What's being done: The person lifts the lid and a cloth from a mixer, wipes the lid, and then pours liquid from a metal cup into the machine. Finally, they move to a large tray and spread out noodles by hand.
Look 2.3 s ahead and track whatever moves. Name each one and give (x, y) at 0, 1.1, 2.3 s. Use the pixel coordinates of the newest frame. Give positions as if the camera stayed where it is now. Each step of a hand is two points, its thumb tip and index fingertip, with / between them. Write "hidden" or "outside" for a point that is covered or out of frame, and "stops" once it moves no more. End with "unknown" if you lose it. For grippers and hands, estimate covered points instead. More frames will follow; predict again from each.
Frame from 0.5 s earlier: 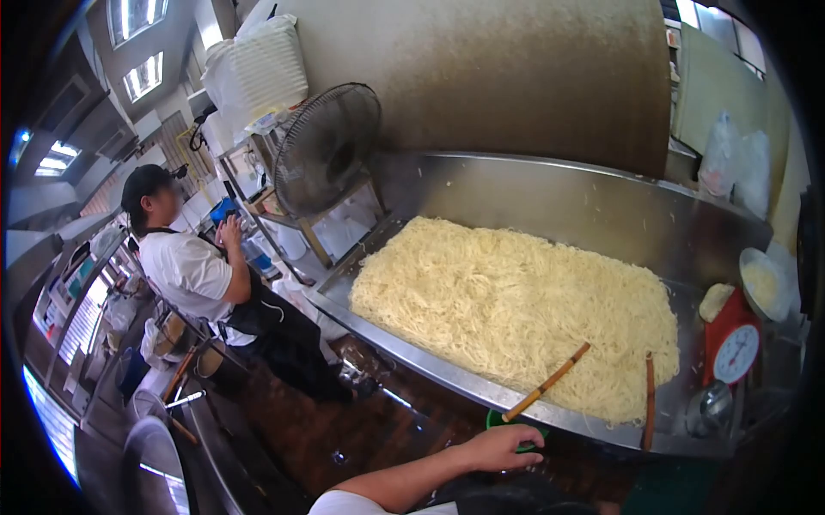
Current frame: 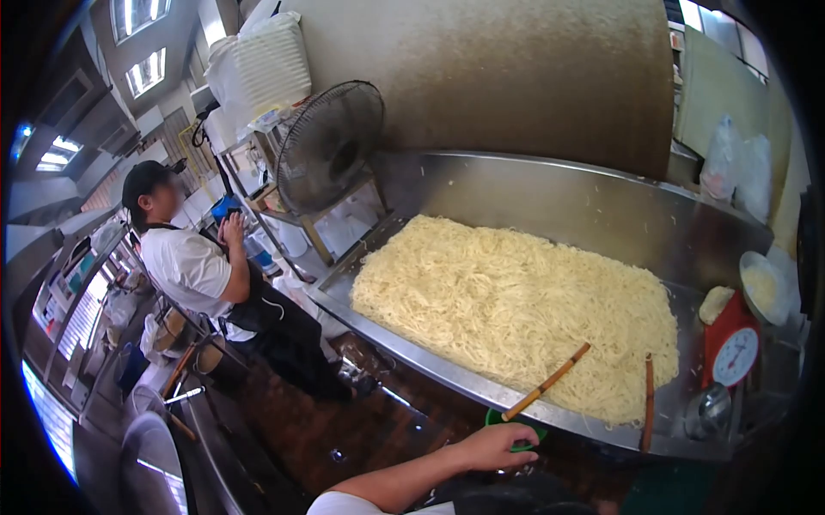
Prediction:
left hand: (533, 456)/(533, 440) (533, 457)/(531, 450) outside

